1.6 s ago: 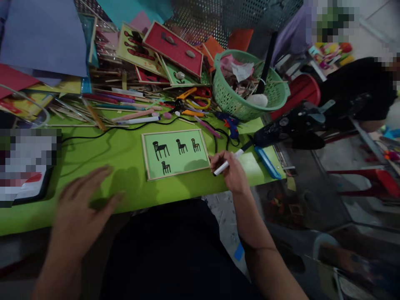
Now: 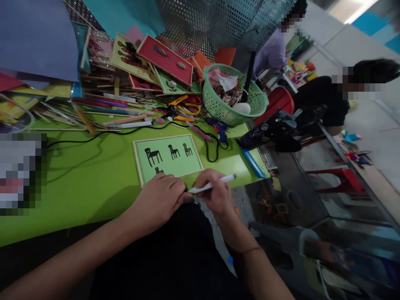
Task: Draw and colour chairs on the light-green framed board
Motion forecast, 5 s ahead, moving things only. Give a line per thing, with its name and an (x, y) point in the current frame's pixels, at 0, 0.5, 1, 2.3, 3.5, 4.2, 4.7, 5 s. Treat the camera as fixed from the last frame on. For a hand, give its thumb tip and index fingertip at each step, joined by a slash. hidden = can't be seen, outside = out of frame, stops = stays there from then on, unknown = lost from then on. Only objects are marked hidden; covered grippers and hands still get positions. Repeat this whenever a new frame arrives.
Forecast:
white marker with black ends: (212, 184) (217, 161) (198, 165) (195, 166) (198, 167) (196, 165) stops
left hand: (184, 187)/(173, 197) (140, 176)/(142, 182) (145, 184)/(148, 184) stops
right hand: (219, 166)/(210, 183) (212, 158)/(206, 155) (186, 165)/(187, 164) (183, 166)/(188, 167) (186, 168)/(191, 170) (185, 164)/(190, 166) stops

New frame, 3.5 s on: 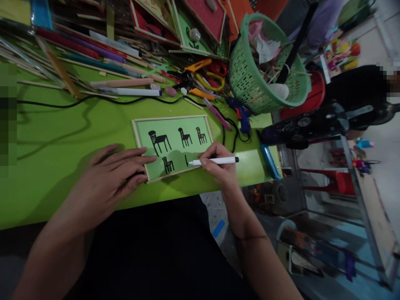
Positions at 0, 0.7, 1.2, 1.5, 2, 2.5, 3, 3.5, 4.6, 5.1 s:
right hand: (199, 160)/(204, 163) (198, 155)/(204, 157) (196, 155)/(201, 157) (197, 156)/(202, 158) (198, 161)/(203, 164) (201, 158)/(201, 155) (198, 160)/(204, 162) (197, 161)/(203, 162) (200, 159)/(207, 162) (200, 160)/(207, 164)

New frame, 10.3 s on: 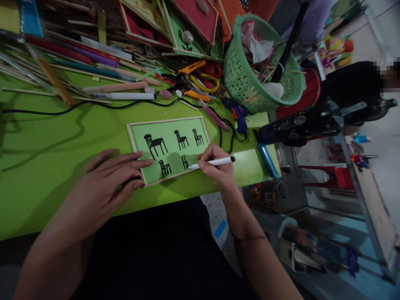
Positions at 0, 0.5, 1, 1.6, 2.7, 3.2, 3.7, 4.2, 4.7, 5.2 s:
right hand: (197, 162)/(203, 165) (199, 157)/(205, 160) (196, 156)/(203, 159) (195, 157)/(203, 160) (199, 155)/(206, 158) (200, 158)/(208, 162) (201, 159)/(208, 163) (203, 154)/(208, 158) (201, 156)/(201, 152) (193, 159)/(201, 158)

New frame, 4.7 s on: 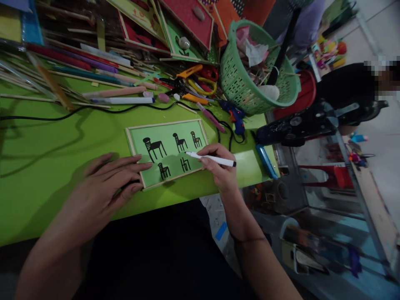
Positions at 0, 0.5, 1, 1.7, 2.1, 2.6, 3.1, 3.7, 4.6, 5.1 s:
right hand: (199, 158)/(199, 155) (192, 161)/(199, 160) (192, 160)/(198, 161) (193, 158)/(200, 160) (193, 159)/(199, 160) (197, 159)/(201, 155) (195, 163)/(203, 162) (195, 162)/(202, 162) (195, 164)/(201, 164) (200, 159)/(206, 160)

